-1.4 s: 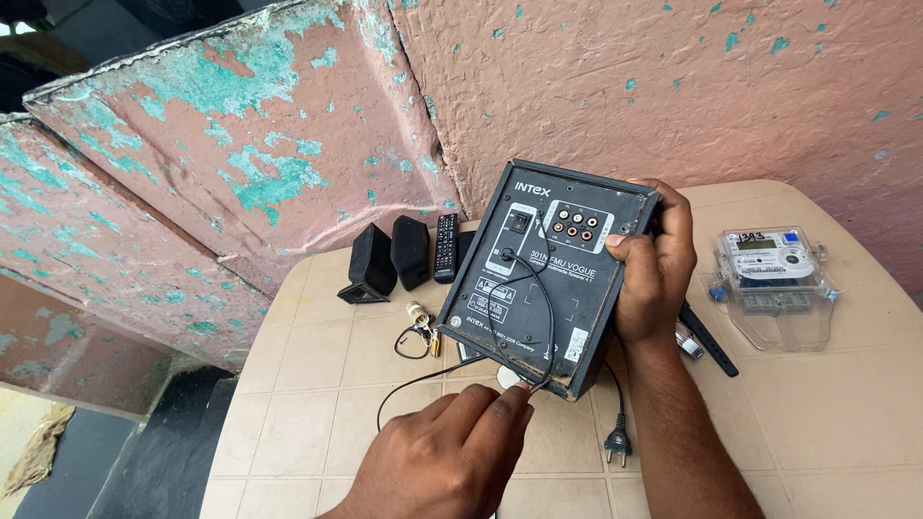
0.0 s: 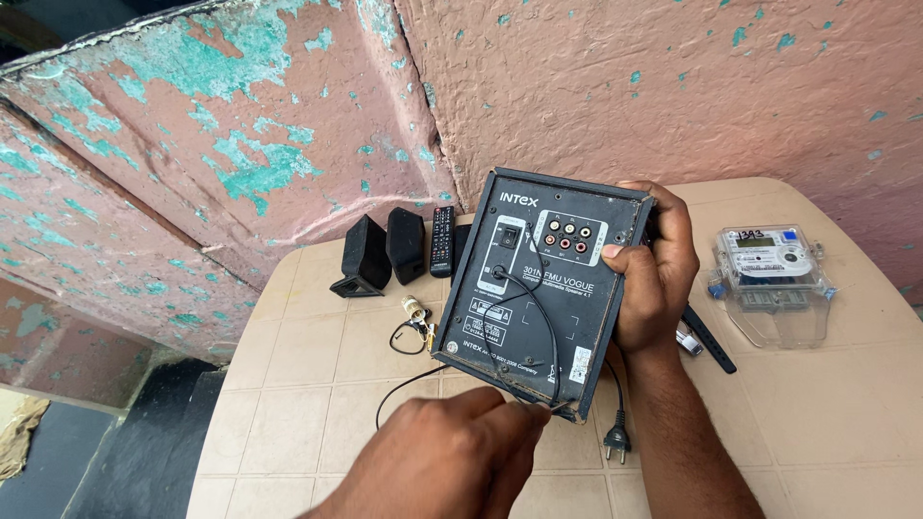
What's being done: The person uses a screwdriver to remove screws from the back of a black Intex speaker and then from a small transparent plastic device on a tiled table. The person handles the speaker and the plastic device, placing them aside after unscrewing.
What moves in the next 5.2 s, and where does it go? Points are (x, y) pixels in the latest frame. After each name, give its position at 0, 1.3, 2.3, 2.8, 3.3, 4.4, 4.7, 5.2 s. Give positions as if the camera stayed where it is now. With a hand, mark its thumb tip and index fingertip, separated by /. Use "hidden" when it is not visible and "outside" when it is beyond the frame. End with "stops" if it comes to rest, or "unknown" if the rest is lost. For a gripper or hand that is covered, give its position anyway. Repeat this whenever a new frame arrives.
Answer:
black Intex speaker: (539, 293) (530, 305) (537, 291) (535, 286) (529, 296) (499, 339) (490, 344) (499, 339)
yellow-handled screwdriver: (555, 408) (574, 463) (397, 401) (415, 425) outside hidden hidden (618, 402)
left hand: (519, 452)/(536, 423) (560, 453)/(565, 414) (387, 427)/(388, 404) (426, 429)/(415, 412) outside (645, 382)/(641, 368) (648, 373)/(642, 358) (629, 443)/(622, 428)
right hand: (619, 256)/(629, 191) (606, 264)/(612, 198) (611, 254)/(614, 201) (608, 252)/(615, 198) (610, 271)/(637, 212) (567, 303)/(586, 226) (558, 304)/(575, 229) (571, 290)/(582, 222)

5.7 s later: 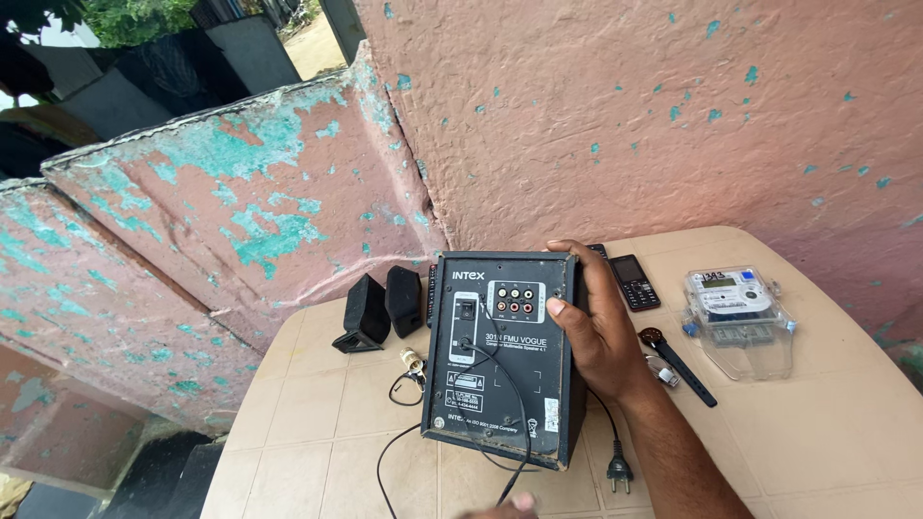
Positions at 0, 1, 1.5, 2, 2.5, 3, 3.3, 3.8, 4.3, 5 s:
yellow-handled screwdriver: (572, 374) (473, 256) (479, 251) (479, 252) (395, 307) (400, 293) (414, 286) (426, 280) (430, 278) (449, 265)
left hand: (534, 476)/(529, 459) (458, 299)/(476, 257) (484, 282)/(487, 267) (477, 287)/(491, 261) (415, 310)/(400, 277) (396, 303)/(356, 277) (421, 293)/(378, 254) (437, 285)/(395, 242) (442, 280)/(404, 237) (444, 280)/(426, 246)

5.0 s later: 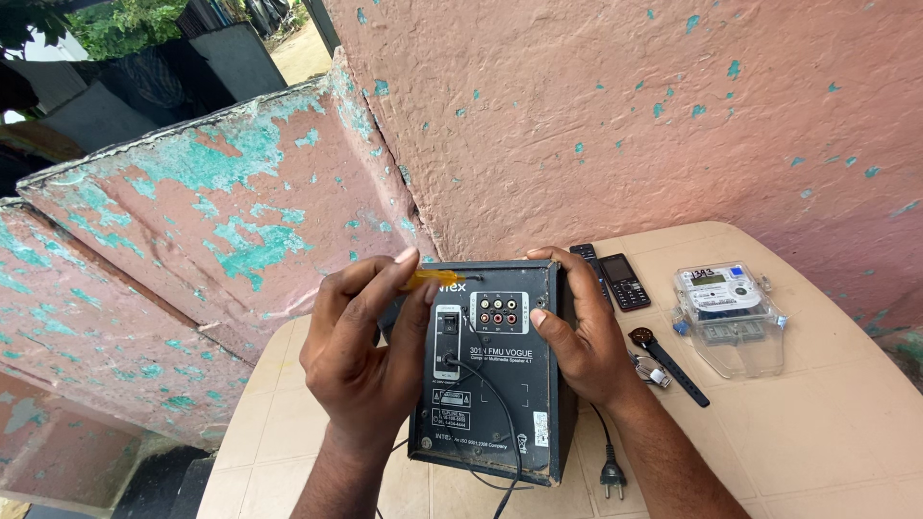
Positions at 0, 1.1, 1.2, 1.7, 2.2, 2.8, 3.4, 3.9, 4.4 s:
yellow-handled screwdriver: (430, 278) (441, 274) (439, 274) (439, 276) (438, 264) (421, 267) (416, 293) (431, 265) (417, 297)
left hand: (426, 293)/(404, 261) (434, 291)/(424, 264) (450, 293)/(413, 258) (438, 286)/(423, 258) (435, 274)/(431, 235) (435, 277)/(416, 233) (438, 298)/(415, 281) (446, 282)/(436, 230) (445, 301)/(423, 271)
right hand: (536, 315)/(538, 255) (533, 320)/(529, 261) (534, 320)/(530, 261) (532, 320)/(530, 260) (531, 314)/(535, 255) (515, 329)/(518, 264) (522, 330)/(521, 267) (531, 320)/(535, 256) (526, 328)/(528, 263)

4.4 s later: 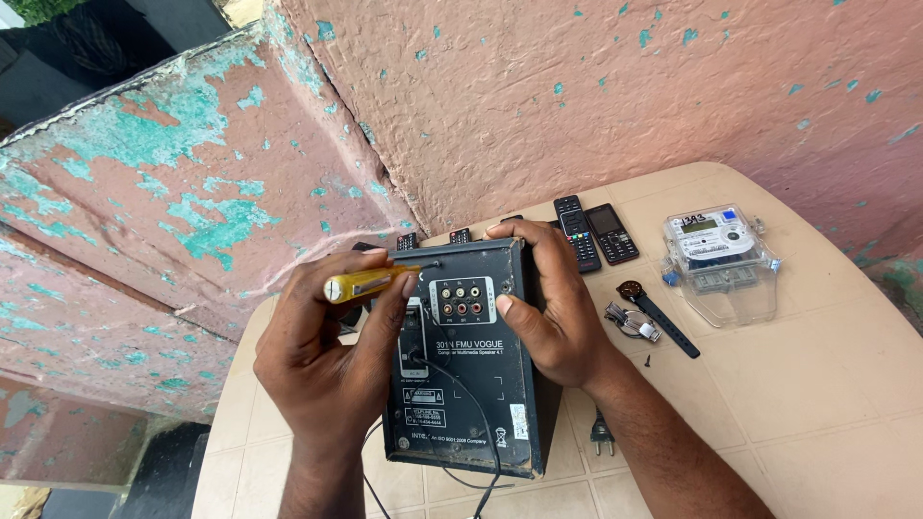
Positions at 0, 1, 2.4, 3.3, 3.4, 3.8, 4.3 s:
black Intex speaker: (461, 358) (458, 383) (464, 394) (464, 398) (464, 395) (476, 396) (460, 398)
yellow-handled screwdriver: (368, 283) (415, 307) hidden (308, 395) (306, 395) hidden hidden
small dark screw: (436, 264) (435, 295) hidden (421, 325) (422, 323) hidden hidden
left hand: (403, 283)/(371, 250) (397, 309)/(409, 358) (392, 361)/(378, 352) (404, 343)/(415, 380) (408, 356)/(411, 380) (404, 387)/(367, 377) (382, 430)/(370, 439)
right hand: (503, 303)/(503, 227) (493, 333)/(491, 269) (502, 337)/(492, 276) (502, 344)/(487, 281) (501, 346)/(486, 281) (494, 348)/(484, 280) (480, 373)/(469, 316)

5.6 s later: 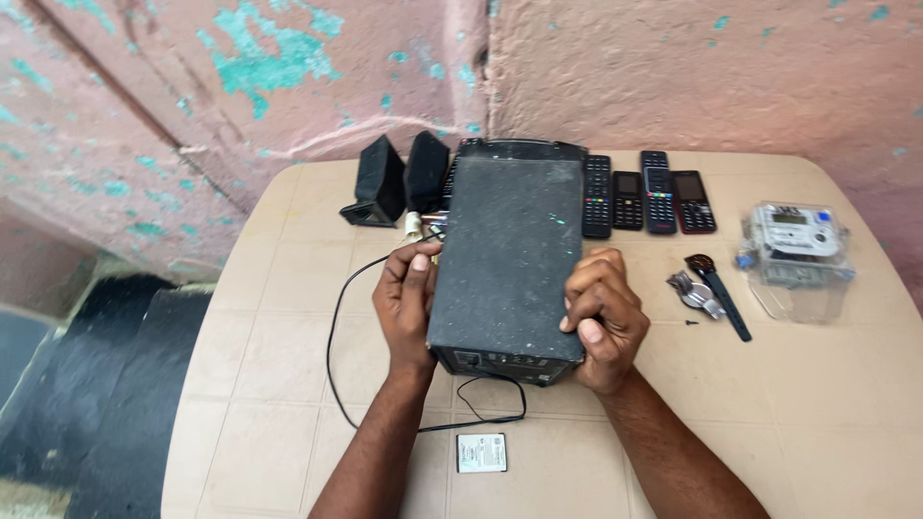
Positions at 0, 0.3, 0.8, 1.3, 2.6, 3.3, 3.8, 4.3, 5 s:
black Intex speaker: (512, 267) (542, 280) (560, 344) (542, 322) (524, 311) (533, 310) (539, 314) (536, 312) (533, 307)
yellow-handled screwdriver: (430, 239) (439, 243) (413, 227) hidden hidden (404, 204) stops
left hand: (422, 256)/(439, 248) (444, 270)/(466, 263) (435, 221)/(472, 235) (459, 213)/(466, 215) (447, 178)/(459, 195) (454, 177)/(465, 193) (451, 175)/(462, 193) (457, 176)/(465, 197) (445, 175)/(457, 194)
right hand: (582, 321)/(576, 327) (642, 302)/(622, 319) (681, 184)/(646, 255) (631, 128)/(618, 192) (531, 282)/(539, 259) (562, 282)/(567, 255) (544, 277)/(545, 253) (555, 280)/(552, 249) (555, 281)/(548, 245)

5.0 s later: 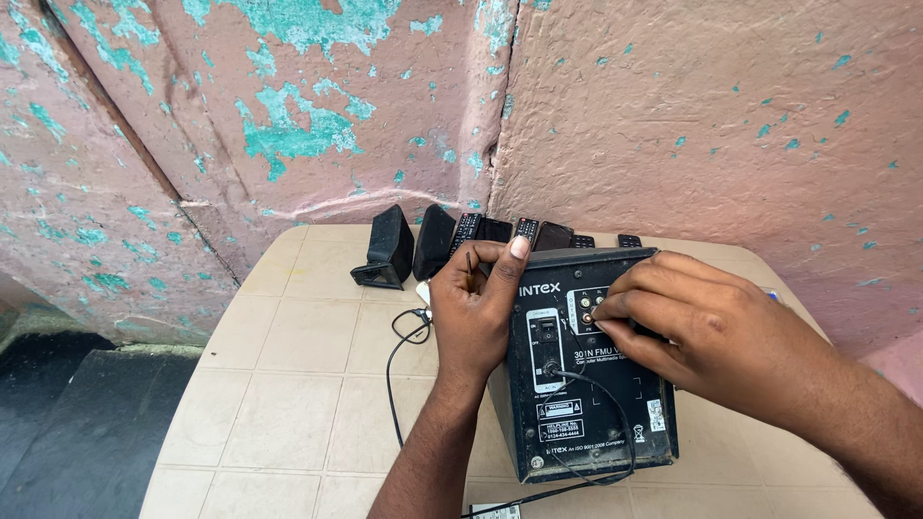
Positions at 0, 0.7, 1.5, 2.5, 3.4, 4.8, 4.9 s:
black Intex speaker: (588, 366) (583, 366) (584, 365) (589, 371) (564, 363) (598, 374) (598, 372)
right hand: (614, 343)/(608, 313) (599, 329)/(614, 309) (592, 322)/(608, 303) (620, 337)/(619, 311) (671, 416)/(673, 402) (645, 351)/(641, 329) (647, 346)/(642, 326)

